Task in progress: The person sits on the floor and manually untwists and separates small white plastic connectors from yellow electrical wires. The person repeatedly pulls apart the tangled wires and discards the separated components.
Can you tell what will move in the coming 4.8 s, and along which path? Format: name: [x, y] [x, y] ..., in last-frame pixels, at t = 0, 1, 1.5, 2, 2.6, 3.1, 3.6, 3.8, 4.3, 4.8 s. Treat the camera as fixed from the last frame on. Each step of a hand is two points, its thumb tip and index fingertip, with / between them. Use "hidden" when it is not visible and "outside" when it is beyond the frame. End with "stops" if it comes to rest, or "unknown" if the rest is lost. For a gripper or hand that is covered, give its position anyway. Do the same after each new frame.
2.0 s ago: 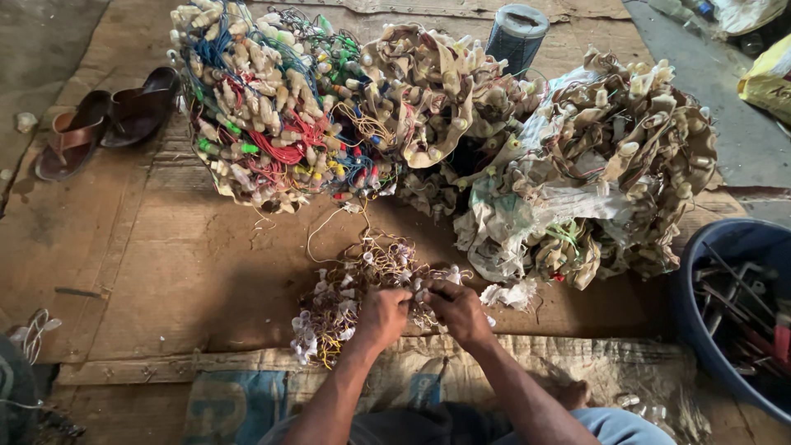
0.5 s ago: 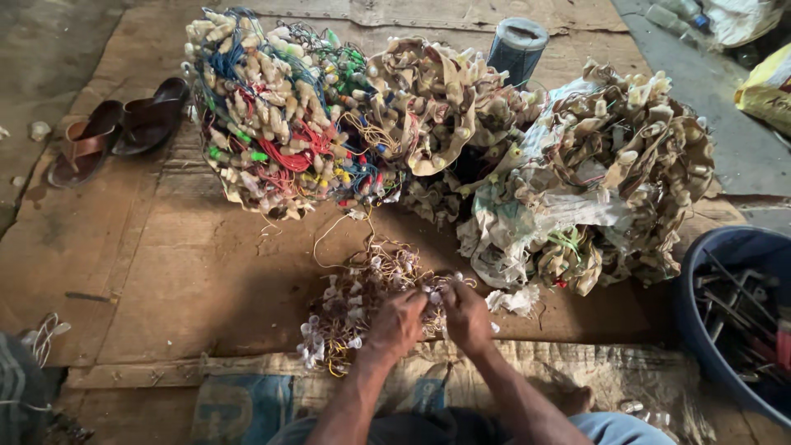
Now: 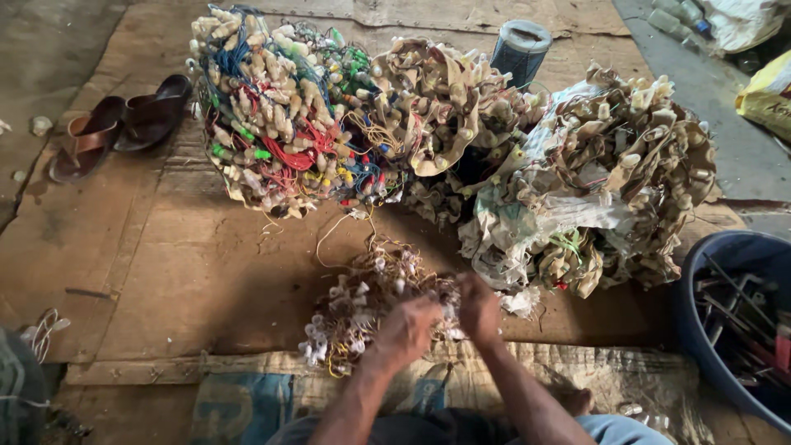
left hand: [423, 320]/[432, 325] [411, 280]/[408, 282] [338, 261]/[340, 259] [430, 311]/[427, 280] [415, 301]/[422, 288] [419, 298]/[421, 287] [432, 307]/[435, 300] [433, 304]/[435, 300] [417, 299]/[422, 289] [415, 307]/[421, 299]
right hand: [468, 280]/[461, 282] [495, 342]/[500, 343] [462, 279]/[456, 280] [438, 289]/[435, 285] [439, 291]/[440, 283] [453, 292]/[446, 285] [447, 284]/[443, 278] [439, 288]/[432, 284] [436, 297]/[433, 286] [433, 292]/[433, 281]

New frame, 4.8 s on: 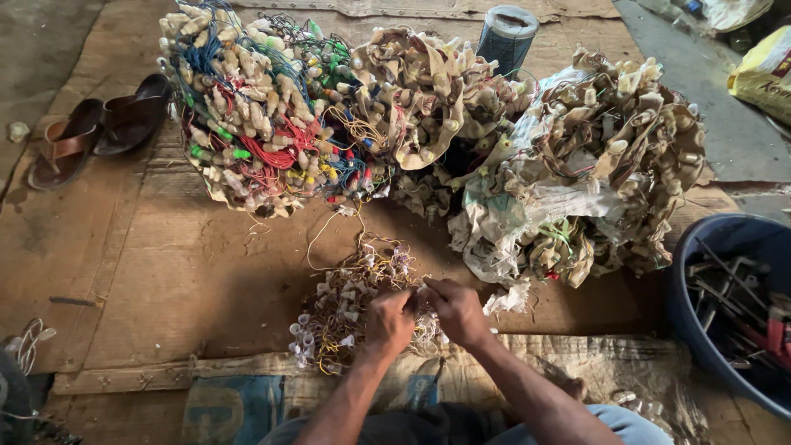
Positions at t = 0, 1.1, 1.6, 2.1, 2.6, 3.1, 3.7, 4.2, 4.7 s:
left hand: [406, 304]/[412, 296] [376, 268]/[368, 275] [376, 266]/[368, 275] [379, 267]/[369, 274] [383, 268]/[371, 278] [379, 272]/[360, 252] [414, 296]/[412, 284] [407, 288]/[408, 289] [406, 288]/[402, 297]
right hand: [423, 290]/[423, 278] [453, 295]/[456, 301] [438, 329]/[453, 312] [441, 306]/[441, 327] [423, 313]/[427, 301] [449, 273]/[443, 275] [433, 280]/[432, 293] [427, 285]/[421, 291] [427, 287]/[427, 286]

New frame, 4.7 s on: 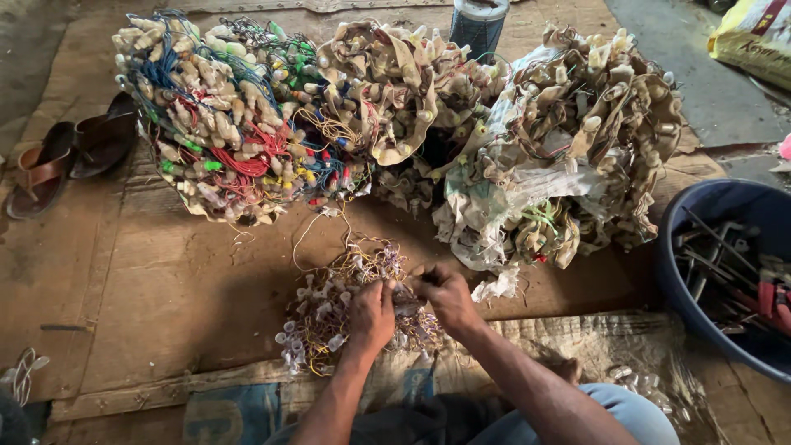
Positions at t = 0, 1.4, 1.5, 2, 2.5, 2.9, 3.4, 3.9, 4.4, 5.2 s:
left hand: [392, 281]/[389, 291] [386, 295]/[395, 276] [385, 292]/[394, 277] [391, 292]/[397, 276] [363, 269]/[361, 266] [341, 260]/[340, 254] [375, 283]/[378, 264] [394, 288]/[394, 275] [391, 285]/[390, 285] [394, 289]/[393, 277]
right hand: [412, 279]/[412, 278] [408, 281]/[404, 274] [407, 281]/[406, 275] [411, 279]/[408, 285] [423, 300]/[422, 315] [447, 256]/[440, 258] [391, 303]/[389, 290] [411, 265]/[406, 281] [408, 274]/[404, 279] [410, 276]/[407, 279]

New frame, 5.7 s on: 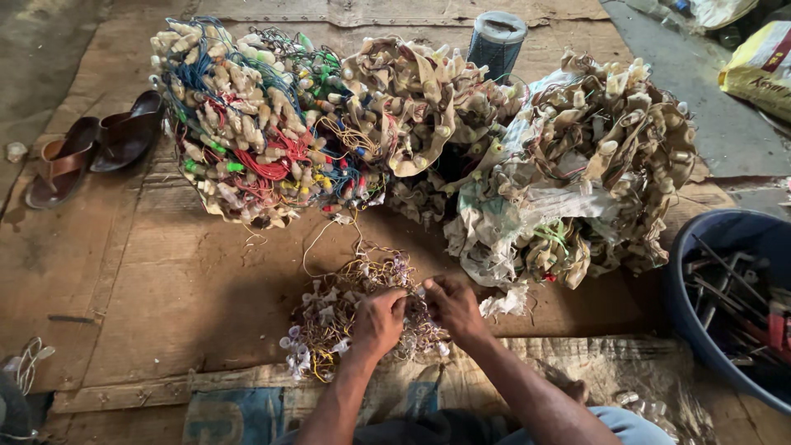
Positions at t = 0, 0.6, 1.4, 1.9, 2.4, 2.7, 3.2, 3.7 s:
right hand: [426, 283]/[426, 292] [416, 298]/[414, 288] [416, 304]/[409, 283] [417, 302]/[416, 294] [424, 288]/[424, 288] [423, 286]/[425, 288] [423, 289]/[426, 282] [414, 298]/[411, 286]

